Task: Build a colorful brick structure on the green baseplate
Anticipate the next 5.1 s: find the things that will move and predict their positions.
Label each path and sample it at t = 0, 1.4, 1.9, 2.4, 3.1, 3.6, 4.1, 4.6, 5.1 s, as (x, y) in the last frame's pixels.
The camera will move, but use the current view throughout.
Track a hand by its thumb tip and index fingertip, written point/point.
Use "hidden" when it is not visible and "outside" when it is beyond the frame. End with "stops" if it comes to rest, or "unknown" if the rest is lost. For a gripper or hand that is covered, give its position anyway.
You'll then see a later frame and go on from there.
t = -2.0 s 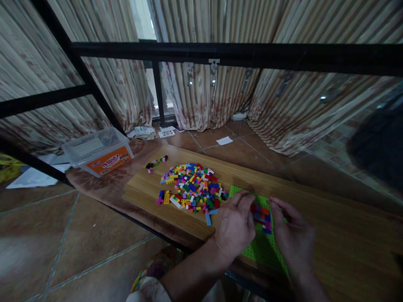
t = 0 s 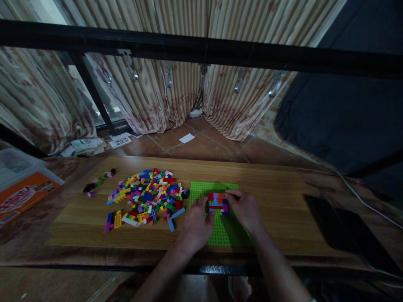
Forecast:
long light blue brick: (178, 213) (178, 213) (178, 213) (176, 217) (193, 206) (219, 207) (219, 201) stops
left hand: (211, 210)/(209, 198) (210, 214)/(212, 202) (196, 202)/(199, 191) (163, 183)/(164, 180) (189, 197)/(193, 197) (213, 208)/(219, 204) (210, 199)/(211, 192) stops
right hand: (228, 193)/(224, 193) (233, 190)/(230, 190) (226, 189)/(224, 188) (179, 216)/(173, 218) (196, 210)/(192, 209) (227, 208)/(222, 208) (227, 201)/(224, 203) (225, 201)/(226, 200) (228, 195)/(225, 194)

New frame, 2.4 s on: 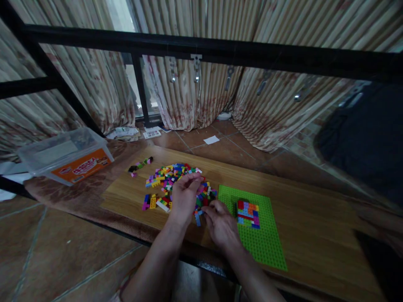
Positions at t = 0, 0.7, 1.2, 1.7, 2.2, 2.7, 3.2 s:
long light blue brick: (202, 212) (223, 206) (251, 214) (248, 208) stops
left hand: (203, 177)/(202, 175) (223, 196)/(226, 197) (246, 213)/(252, 211) (240, 204)/(241, 197) stops
right hand: (207, 212)/(201, 212) (227, 210)/(223, 209) (262, 217)/(255, 216) (259, 211)/(255, 212) (257, 210)/(258, 210) (261, 205)/(256, 203) (259, 205)/(254, 205)

